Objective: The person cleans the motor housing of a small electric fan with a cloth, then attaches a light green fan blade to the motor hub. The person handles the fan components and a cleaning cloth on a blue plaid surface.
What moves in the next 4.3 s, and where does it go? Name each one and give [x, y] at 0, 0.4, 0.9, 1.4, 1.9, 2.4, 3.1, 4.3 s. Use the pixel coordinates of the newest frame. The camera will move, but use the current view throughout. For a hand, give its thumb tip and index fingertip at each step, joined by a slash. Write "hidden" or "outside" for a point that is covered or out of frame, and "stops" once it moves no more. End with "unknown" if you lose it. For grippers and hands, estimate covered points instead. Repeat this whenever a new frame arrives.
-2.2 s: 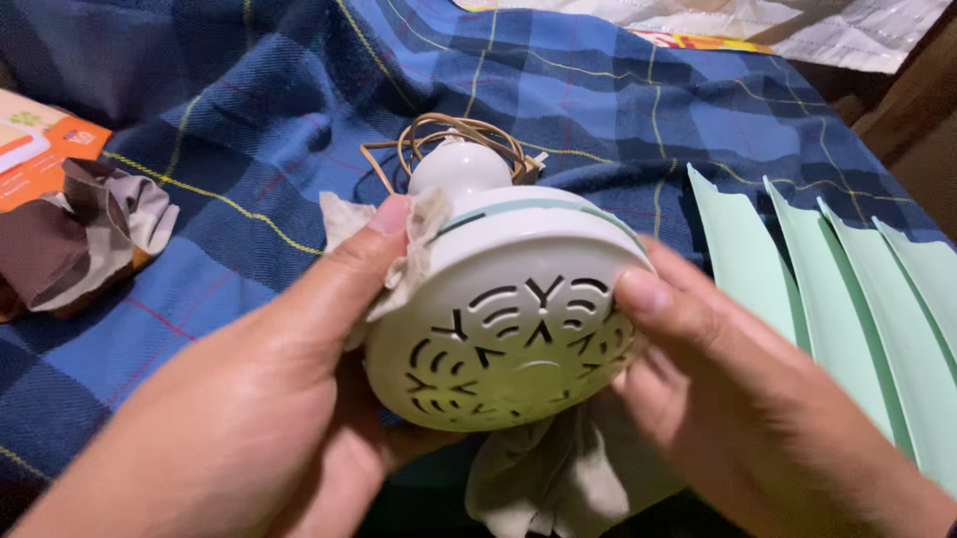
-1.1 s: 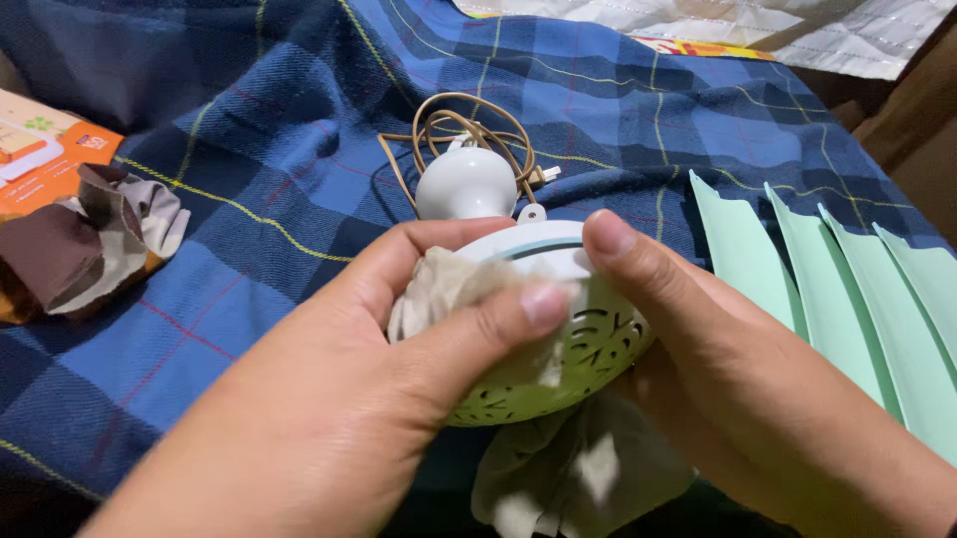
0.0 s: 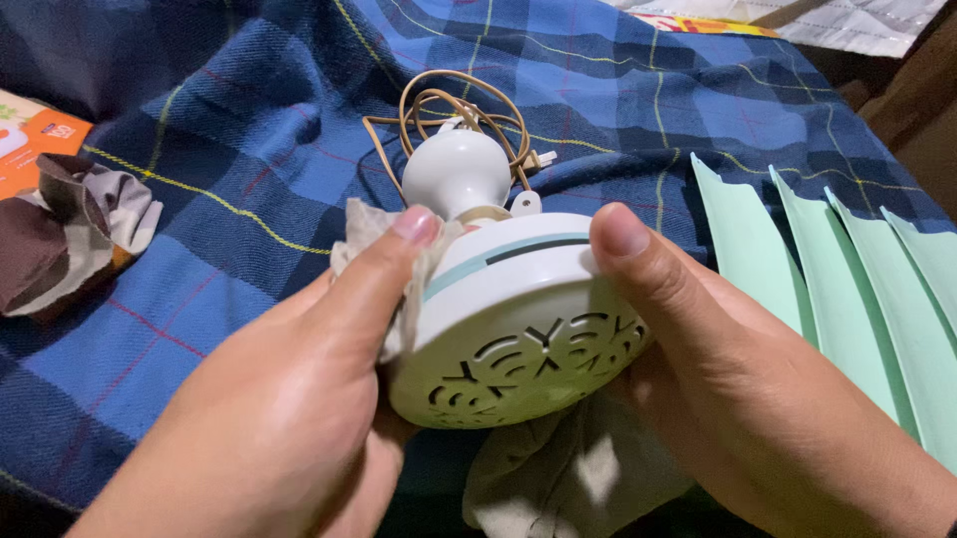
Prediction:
white and light blue fan motor housing with cord: [508, 284] [533, 305] [537, 301] [536, 302] [504, 284] [504, 276] [517, 283] [501, 297]
small off-white cleaning wipe: [386, 269] [480, 268] [484, 287] [476, 273] [394, 270] [396, 242] [467, 259] [441, 258]
left hand: [407, 220]/[473, 250] [487, 216]/[545, 233] [496, 237]/[555, 229] [496, 224]/[536, 231] [430, 229]/[509, 233] [370, 199]/[474, 192] [449, 241]/[533, 226] [424, 237]/[507, 218]
right hand: [630, 215]/[525, 262] [623, 215]/[515, 247] [638, 206]/[520, 256] [626, 207]/[502, 245] [579, 233]/[505, 209] [525, 272]/[513, 235] [576, 263]/[531, 235] [630, 256]/[534, 207]

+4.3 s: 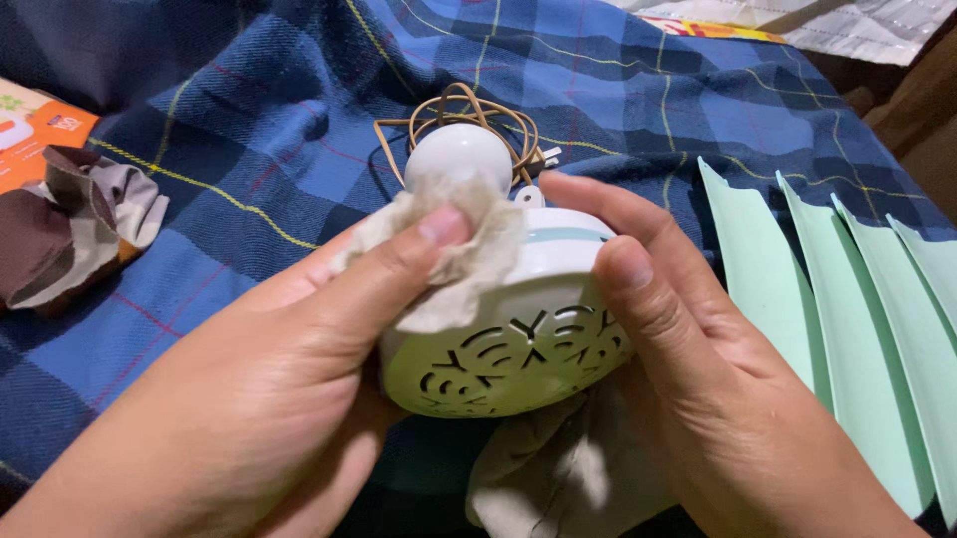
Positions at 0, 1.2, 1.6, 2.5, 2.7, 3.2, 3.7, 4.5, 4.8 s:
white and light blue fan motor housing with cord: [508, 291] [519, 312] [525, 281] [530, 294] [534, 281] [530, 313] [527, 273] [522, 271] [521, 265]
small off-white cleaning wipe: [449, 251] [496, 250] [464, 213] [453, 254] [436, 281] [491, 249] [433, 285] [413, 302] [378, 296]
left hand: [432, 230]/[515, 212] [539, 233]/[556, 224] [489, 178]/[563, 210] [475, 226]/[547, 208] [478, 263]/[546, 239] [537, 215]/[579, 232] [466, 243]/[544, 230] [424, 264]/[512, 229] [387, 276]/[459, 245]
right hand: [643, 251]/[542, 201] [648, 227]/[548, 215] [659, 225]/[544, 220] [588, 238]/[516, 243] [594, 231]/[512, 238] [638, 207]/[517, 223] [596, 227]/[520, 237] [686, 272]/[572, 231] [651, 249]/[573, 222]

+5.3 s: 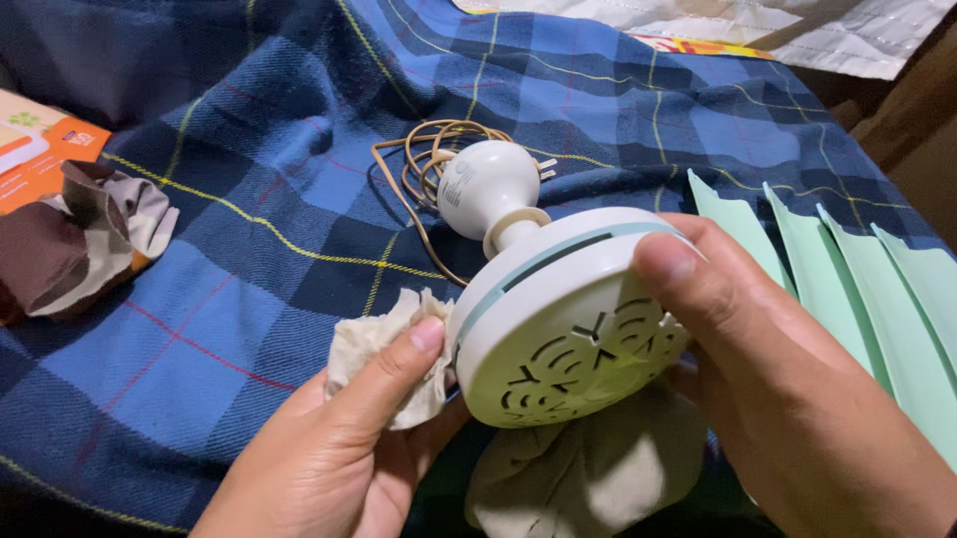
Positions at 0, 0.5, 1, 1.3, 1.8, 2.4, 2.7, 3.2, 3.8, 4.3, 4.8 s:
white and light blue fan motor housing with cord: [541, 284] [514, 241] [547, 269] [533, 255] [544, 263] [550, 256] stops
small off-white cleaning wipe: [392, 359] [318, 317] [442, 337] [415, 291] [426, 296] [493, 338] [507, 343] [510, 358] [547, 367] [519, 363] [464, 340]
left hand: [421, 329]/[467, 308] [321, 290]/[410, 284] [478, 348]/[483, 279] [449, 299]/[485, 277] [457, 306]/[482, 271] [540, 391]/[472, 267] [552, 392]/[477, 261] [469, 307]/[503, 262] [515, 383]/[482, 269] [552, 387]/[489, 264] [453, 322]/[487, 268]
right hand: [668, 248]/[603, 244] [564, 366]/[573, 232] [513, 498]/[583, 356] [507, 477]/[578, 326] [537, 422]/[560, 271] [565, 310]/[532, 264] [606, 316]/[543, 259] [559, 341]/[536, 269] [575, 320]/[534, 268] [566, 327]/[537, 265] [627, 287]/[541, 260]

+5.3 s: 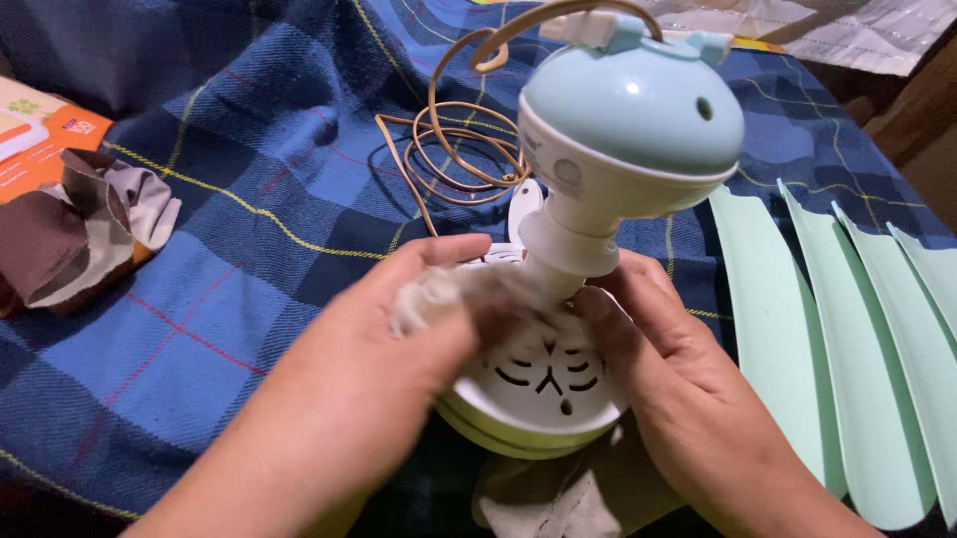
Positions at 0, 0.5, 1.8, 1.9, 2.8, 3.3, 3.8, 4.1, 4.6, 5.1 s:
white and light blue fan motor housing with cord: [568, 247] [563, 258] [571, 258] [572, 256] [579, 326] [528, 393] [529, 393] [530, 394] [534, 395] [537, 399]
small off-white cleaning wipe: [471, 303] [434, 196] [523, 241] [502, 239] [493, 241] [480, 343] [462, 330] [495, 279] [519, 289] [522, 273]
left hand: [499, 305]/[504, 253] [469, 196]/[472, 181] [542, 290]/[580, 267] [518, 287]/[561, 268] [567, 249]/[590, 302] [542, 315]/[572, 372] [495, 306]/[465, 319] [501, 262]/[525, 238] [544, 267]/[554, 251] [580, 315]/[539, 251]
right hand: [600, 303]/[550, 254] [589, 309]/[536, 265] [619, 302]/[558, 246] [645, 292]/[572, 225] [684, 105]/[573, 168] [565, 250]/[503, 273] [580, 262]/[504, 281] [584, 261]/[510, 284] [594, 262]/[518, 303] [600, 257]/[533, 298]

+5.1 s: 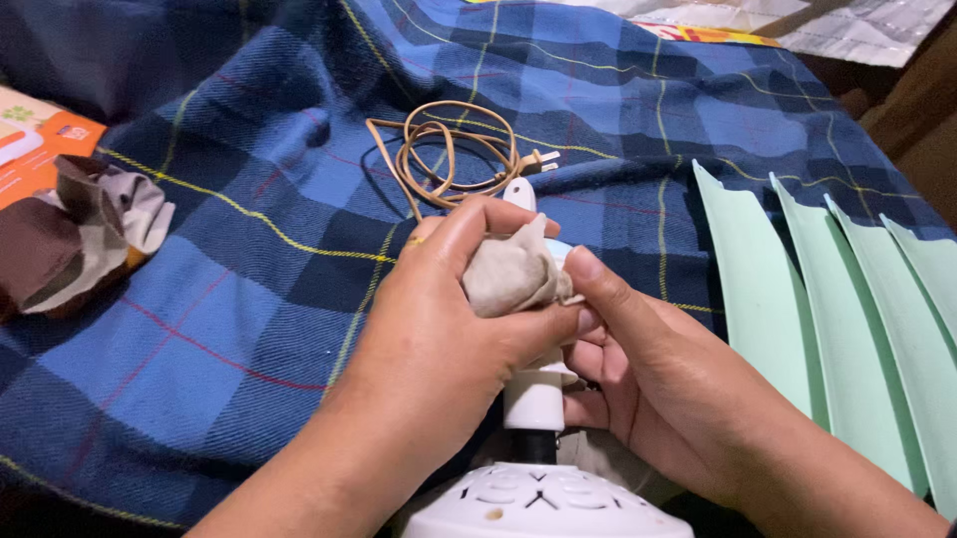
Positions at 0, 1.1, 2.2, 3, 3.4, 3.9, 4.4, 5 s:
white and light blue fan motor housing with cord: [534, 398] [548, 408] [530, 402] [534, 403] [540, 407] [541, 421] [536, 409] [557, 433]
small off-white cleaning wipe: [516, 272] [470, 288] [512, 304] [482, 365] [526, 331] [537, 373] [545, 317] [606, 332]
left hand: [574, 312]/[532, 250] [538, 295]/[457, 206] [479, 268]/[484, 241] [474, 344]/[471, 321] [490, 317]/[477, 265] [496, 353]/[490, 354] [516, 305]/[494, 260] [590, 317]/[576, 266]
right hand: [593, 254]/[529, 297] [608, 253]/[555, 314] [605, 251]/[568, 323] [598, 249]/[528, 311] [609, 251]/[568, 322] [614, 259]/[570, 317] [607, 252]/[534, 304] [656, 240]/[536, 300]

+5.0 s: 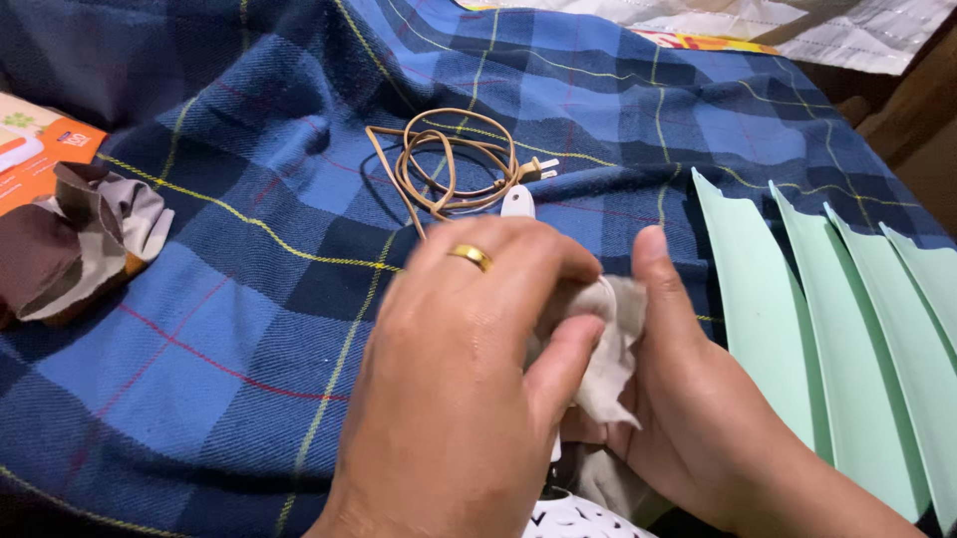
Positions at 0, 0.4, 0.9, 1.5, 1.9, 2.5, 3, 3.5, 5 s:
white and light blue fan motor housing with cord: [556, 441] [543, 434] [515, 380] [482, 394] [482, 389] [482, 398] [485, 410] [481, 406] [475, 401]
small off-white cleaning wipe: [606, 341] [571, 337] [560, 306] [557, 333] [549, 317] [505, 254] [536, 396] [556, 390] [446, 279]
left hand: [589, 326]/[575, 274] [568, 354]/[585, 227] [582, 405]/[408, 214] [520, 416]/[486, 298] [523, 416]/[471, 288] [523, 419]/[411, 303] [528, 440]/[427, 314] [534, 432]/[414, 303] [510, 409]/[427, 312]
right hand: [655, 247]/[535, 307] [610, 280]/[532, 309] [592, 280]/[509, 297] [579, 295]/[516, 301] [562, 300]/[562, 293] [569, 281]/[495, 294] [537, 317]/[466, 337] [546, 314]/[499, 369] [454, 355]/[463, 267]

